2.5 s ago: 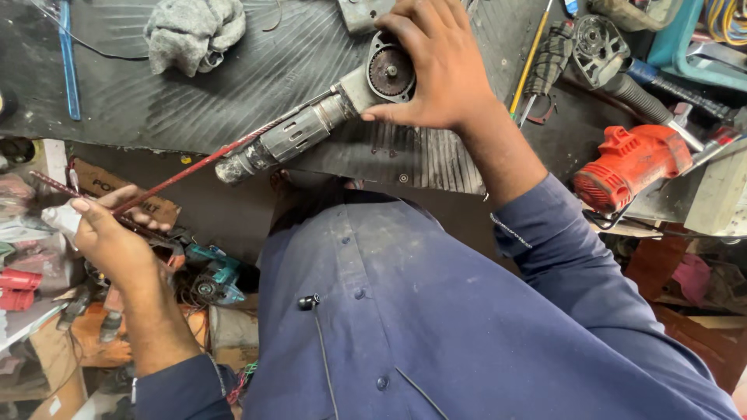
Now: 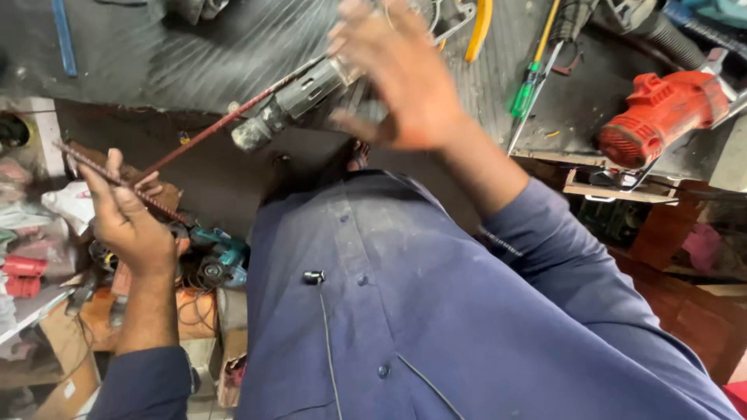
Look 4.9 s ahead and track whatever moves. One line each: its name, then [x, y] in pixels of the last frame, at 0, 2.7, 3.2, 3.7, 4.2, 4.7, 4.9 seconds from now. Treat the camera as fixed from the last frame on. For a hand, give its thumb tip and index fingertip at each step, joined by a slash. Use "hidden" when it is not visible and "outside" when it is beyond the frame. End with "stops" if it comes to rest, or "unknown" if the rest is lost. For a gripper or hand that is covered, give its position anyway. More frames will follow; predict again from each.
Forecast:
red T-handle wrench: [210, 131] [193, 126] [177, 123] [181, 124] [171, 124] stops
grey metal drill gear housing with chuck: [321, 82] hidden hidden [252, 98] [230, 117] stops
left hand: [121, 194]/[83, 166] [89, 164]/[114, 150] [118, 184]/[93, 157] [80, 163]/[92, 153] [107, 189]/[95, 163] [88, 181]/[84, 156] [73, 159]/[121, 160]

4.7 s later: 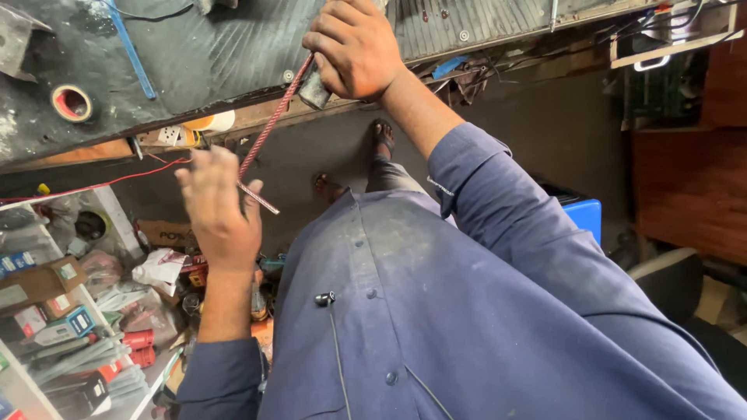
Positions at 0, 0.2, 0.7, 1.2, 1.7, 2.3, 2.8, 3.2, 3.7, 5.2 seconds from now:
grey metal drill gear housing with chuck: [323, 79] [321, 79] [322, 77] [324, 79] [327, 71] [341, 39] [343, 39] [345, 39] [326, 67] [325, 72]
left hand: [233, 175]/[221, 158] [214, 164]/[246, 157] [230, 171]/[241, 164] [234, 176]/[238, 174] [228, 174]/[240, 174] [231, 167]/[249, 177] [224, 163]/[233, 177] [235, 181]/[216, 166] [238, 177]/[213, 161] [226, 172]/[233, 178]
right hand: [324, 59]/[312, 44] [326, 60]/[311, 43] [327, 58]/[312, 40] [329, 59]/[313, 41] [327, 57]/[310, 36] stops

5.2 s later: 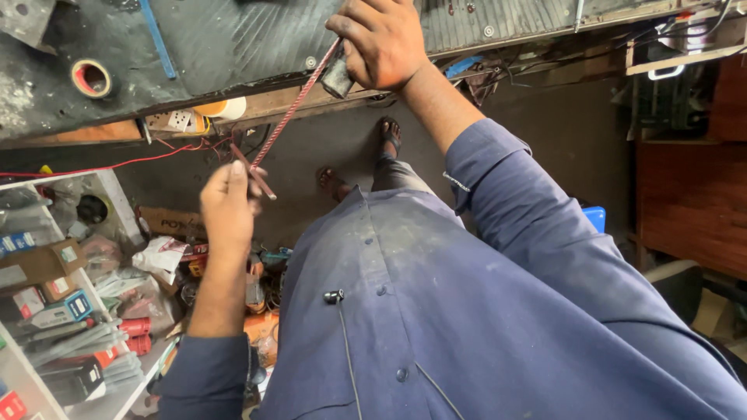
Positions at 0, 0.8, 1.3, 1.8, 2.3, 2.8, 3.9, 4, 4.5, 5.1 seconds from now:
grey metal drill gear housing with chuck: [345, 65] [345, 66] [344, 71] [343, 69] [345, 66] outside outside stops
left hand: [240, 164]/[246, 169] [241, 158]/[262, 172] [239, 163]/[247, 170] [242, 161]/[253, 170] [252, 166]/[242, 159] [248, 164]/[231, 149] [247, 159]/[253, 154] [242, 155]/[265, 154] [244, 154]/[265, 157] [240, 157]/[248, 151]

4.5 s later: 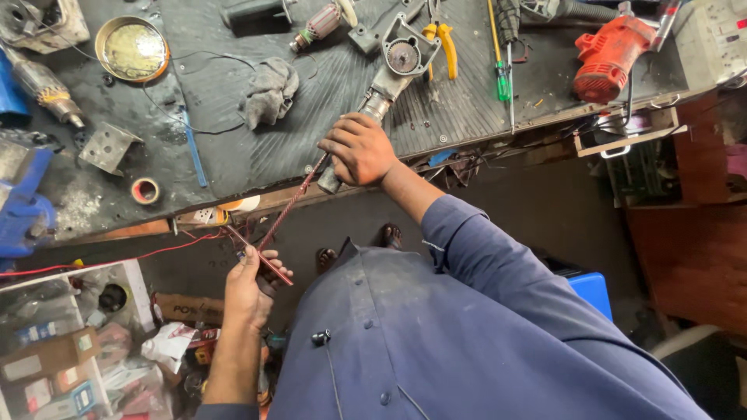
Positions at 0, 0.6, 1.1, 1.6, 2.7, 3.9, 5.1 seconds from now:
left hand: [251, 245]/[269, 247] [248, 248]/[255, 243] [250, 252]/[261, 251] [246, 247]/[273, 258] [261, 250]/[265, 261] [250, 264]/[252, 268] [235, 252]/[257, 273]

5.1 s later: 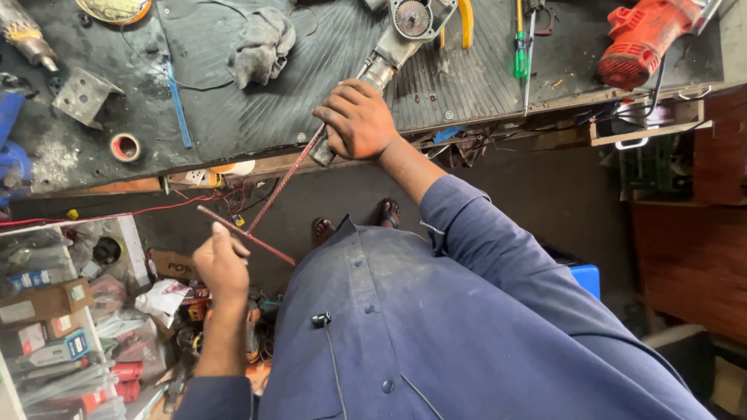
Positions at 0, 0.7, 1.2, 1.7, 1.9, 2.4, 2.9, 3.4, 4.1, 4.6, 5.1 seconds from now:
red T-handle wrench: [287, 177] [288, 177] [286, 179] [284, 178] [283, 180] [287, 161] [304, 140] [280, 154] [319, 119] [315, 124] [322, 110]
grey metal drill gear housing with chuck: [376, 75] [377, 74] [375, 75] [374, 77] [373, 76] [375, 75] [375, 80] [376, 74] [379, 69] [386, 89] [372, 79]
left hand: [218, 224]/[241, 246] [207, 232]/[229, 248] [246, 237]/[238, 228] [235, 235]/[241, 231] [245, 232]/[238, 237] [262, 208]/[259, 197] [282, 175]/[280, 162] [265, 180]/[256, 171] [341, 159]/[308, 145] [325, 157]/[305, 140] [315, 137]/[294, 129]
right hand: [331, 132]/[317, 110] [332, 133]/[318, 110] [333, 134]/[318, 111] [333, 135]/[319, 110] [333, 134]/[321, 112] [332, 136]/[318, 110] [379, 67]/[368, 56] [381, 31]/[373, 26] outside [443, 25]/[458, 0] [388, 80]/[394, 48]

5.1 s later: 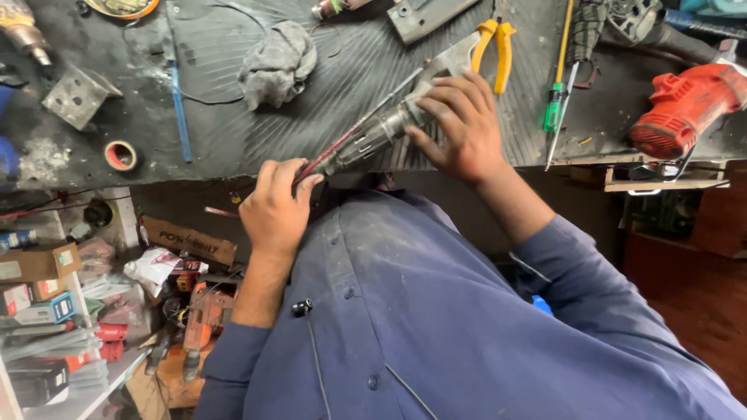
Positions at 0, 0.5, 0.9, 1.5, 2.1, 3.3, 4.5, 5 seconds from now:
red T-handle wrench: [333, 147] [314, 131] [303, 170] [295, 169] [297, 163] [284, 196] [315, 214] [321, 213]
grey metal drill gear housing with chuck: [391, 121] [378, 110] [382, 121] [385, 126] [387, 125] [391, 132] [403, 161] [400, 140]
left hand: [321, 176]/[300, 164] [303, 158]/[287, 153] [269, 199]/[266, 184] [270, 192]/[268, 179] [270, 184]/[272, 175] [233, 250]/[206, 229] [223, 267]/[217, 229] [240, 278]/[230, 235]
right hand: [407, 127]/[419, 98] [427, 113]/[404, 77] [412, 137]/[405, 87] [435, 110]/[434, 95] [409, 94]/[417, 92] [398, 109]/[420, 104] [433, 169]/[430, 126] [427, 153]/[424, 108]

